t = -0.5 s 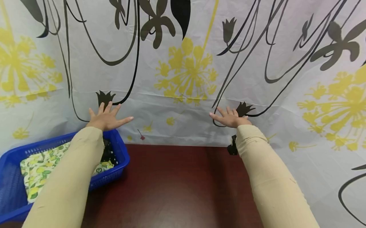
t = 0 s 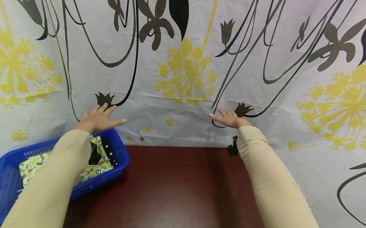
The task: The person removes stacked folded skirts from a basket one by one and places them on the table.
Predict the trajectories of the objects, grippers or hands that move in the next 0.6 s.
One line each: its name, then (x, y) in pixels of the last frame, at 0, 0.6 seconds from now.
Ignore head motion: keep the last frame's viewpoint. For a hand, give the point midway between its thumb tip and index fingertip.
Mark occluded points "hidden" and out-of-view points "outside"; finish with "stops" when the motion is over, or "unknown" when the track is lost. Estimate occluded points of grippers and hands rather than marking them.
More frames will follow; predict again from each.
left hand: (123, 113) (112, 115)
right hand: (217, 111) (198, 107)

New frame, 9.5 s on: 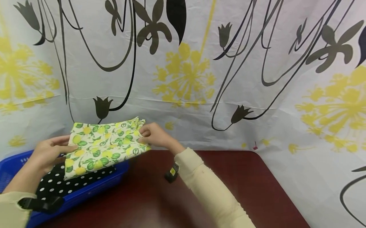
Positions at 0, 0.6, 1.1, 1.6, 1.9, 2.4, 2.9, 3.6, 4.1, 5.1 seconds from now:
folded lemon-print skirt: (106, 146) (127, 144) (145, 143) (157, 146) (162, 148) (167, 154) (168, 161) (166, 166) stops
left hand: (83, 140) (104, 136) (122, 135) (136, 137) (141, 141) (147, 146) (149, 153) (147, 162) (146, 163) (144, 174)
right hand: (147, 136) (161, 136) (176, 139) (187, 143) (190, 147) (198, 157) (195, 165) (194, 170) (193, 172) (198, 177)

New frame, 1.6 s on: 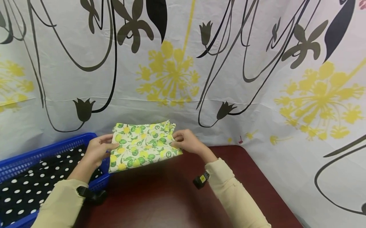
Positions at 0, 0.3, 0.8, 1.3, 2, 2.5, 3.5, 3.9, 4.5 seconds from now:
folded lemon-print skirt: (144, 146) (148, 148) (154, 154) (156, 160) (154, 166) stops
left hand: (121, 138) (127, 142) (133, 147) (136, 154) (134, 163) (134, 164) (132, 176) (130, 184) (121, 188)
right hand: (174, 141) (177, 146) (186, 155) (183, 163) (182, 168) (181, 170) (187, 174) (186, 173) (175, 170)

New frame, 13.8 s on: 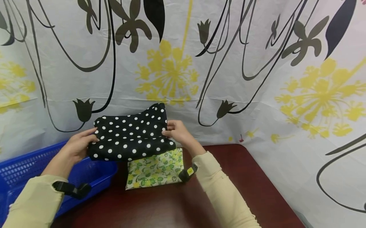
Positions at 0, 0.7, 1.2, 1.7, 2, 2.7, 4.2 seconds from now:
folded black polka-dot skirt: (132, 135) (157, 135) (173, 137) (188, 141) (198, 145) (215, 148) (221, 163)
left hand: (102, 134) (129, 132) (145, 134) (162, 137) (173, 141) (191, 147) (201, 164)
right hand: (167, 130) (189, 132) (203, 134) (217, 140) (227, 143) (242, 146) (251, 163)

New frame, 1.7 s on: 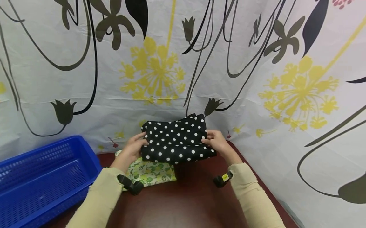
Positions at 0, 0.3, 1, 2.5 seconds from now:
folded black polka-dot skirt: (177, 140) (187, 143) (204, 146) (209, 160)
left hand: (150, 137) (161, 141) (180, 145) (190, 162)
right hand: (205, 138) (214, 140) (230, 142) (238, 158)

